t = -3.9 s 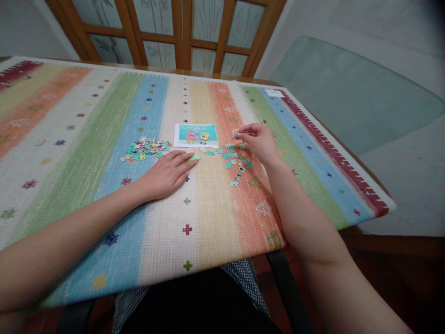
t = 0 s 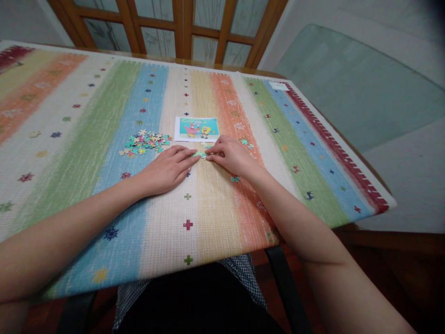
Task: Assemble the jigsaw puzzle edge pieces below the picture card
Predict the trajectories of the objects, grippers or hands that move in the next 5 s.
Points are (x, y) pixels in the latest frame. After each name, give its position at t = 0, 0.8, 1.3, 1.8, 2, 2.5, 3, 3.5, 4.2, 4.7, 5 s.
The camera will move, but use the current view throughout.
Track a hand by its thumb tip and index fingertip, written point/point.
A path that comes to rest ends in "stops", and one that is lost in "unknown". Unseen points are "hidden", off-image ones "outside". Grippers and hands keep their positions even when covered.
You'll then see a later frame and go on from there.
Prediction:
turquoise edge puzzle piece: (231, 141) (231, 141) (231, 141) (231, 141) (231, 141) (229, 140) (210, 153) stops
left hand: (190, 170)/(200, 159) (191, 170)/(202, 160) (192, 169)/(203, 158) (191, 168)/(202, 158) (191, 168)/(202, 158) (191, 168)/(201, 157) (191, 168)/(201, 158) (191, 168)/(201, 157) (191, 168)/(201, 158) (190, 167)/(200, 148) (188, 164)/(193, 138)
right hand: (208, 157)/(205, 155) (215, 157)/(209, 159) (209, 155)/(206, 156) (245, 127)/(243, 130) (236, 137)/(234, 138) (228, 139)/(229, 140) (211, 152)/(209, 153) (209, 152)/(208, 152) (212, 152)/(211, 154) (224, 145)/(222, 146) (216, 155)/(215, 155)

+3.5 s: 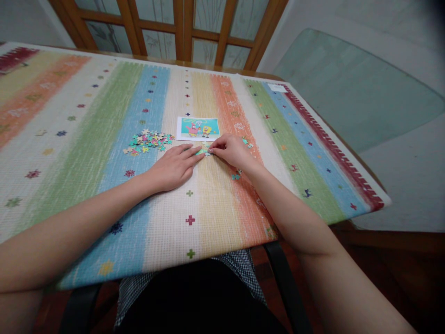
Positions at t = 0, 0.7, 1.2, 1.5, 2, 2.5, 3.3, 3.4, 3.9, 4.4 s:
left hand: (193, 166)/(203, 156) (193, 166)/(202, 156) (192, 165)/(201, 147) (190, 162)/(195, 137) (186, 160)/(192, 136) (187, 161)/(193, 138) stops
right hand: (210, 151)/(209, 151) (213, 151)/(212, 153) (224, 144)/(223, 145) (217, 153)/(216, 153) (215, 157)/(213, 155) (219, 151)/(216, 150) (249, 130)/(247, 133) stops

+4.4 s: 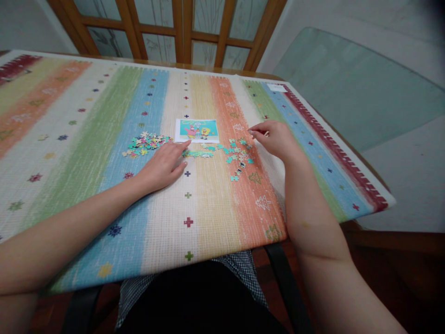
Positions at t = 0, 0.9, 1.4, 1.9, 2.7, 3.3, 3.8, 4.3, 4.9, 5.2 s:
right hand: (249, 132)/(246, 134) (249, 131)/(247, 134) (249, 131)/(247, 134) (248, 131)/(247, 135) (249, 132)/(247, 136) (251, 132)/(248, 135) (251, 149)/(251, 149) stops

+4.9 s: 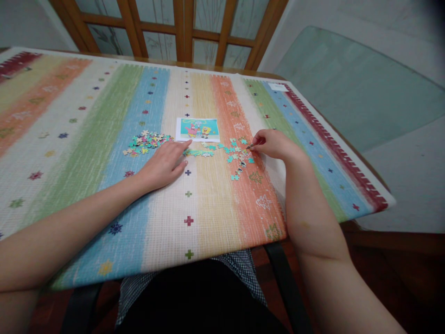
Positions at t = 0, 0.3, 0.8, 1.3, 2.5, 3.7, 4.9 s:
teal patterned puzzle piece: (249, 147) (248, 145) (249, 142) (246, 145) (234, 139) (222, 143) (222, 140)
right hand: (252, 149)/(254, 147) (252, 148)/(253, 148) (251, 144)/(251, 145) (248, 148)/(247, 149) (232, 140)/(234, 139) (219, 142)/(226, 143) (218, 141)/(219, 141)

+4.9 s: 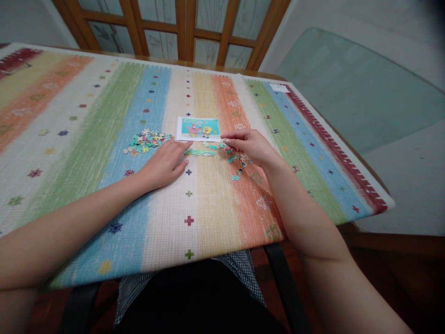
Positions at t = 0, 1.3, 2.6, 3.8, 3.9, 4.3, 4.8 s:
teal patterned puzzle piece: (223, 140) (239, 137) hidden hidden hidden hidden hidden
right hand: (219, 141)/(220, 141) (238, 133)/(240, 137) (248, 154)/(248, 154) (236, 161)/(234, 157) (237, 160)/(235, 156) (239, 160)/(236, 157) (239, 160)/(241, 157)

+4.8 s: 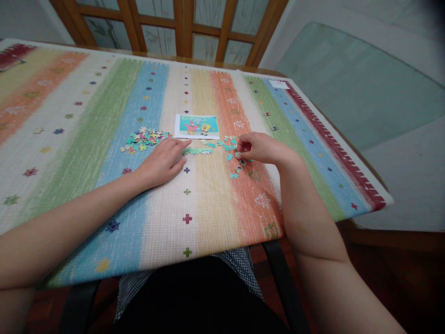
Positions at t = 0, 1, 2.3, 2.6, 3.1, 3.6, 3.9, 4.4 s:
teal jigsaw piece: (236, 151) (218, 149) (243, 139) (242, 139) (239, 138) (230, 138) (226, 139) (225, 139)
right hand: (238, 158)/(239, 154) (218, 147)/(215, 149) (242, 135)/(242, 137) (244, 137)/(243, 138) (241, 138)/(238, 138) (231, 141)/(228, 139) (227, 141)/(225, 140) (227, 141)/(225, 139)

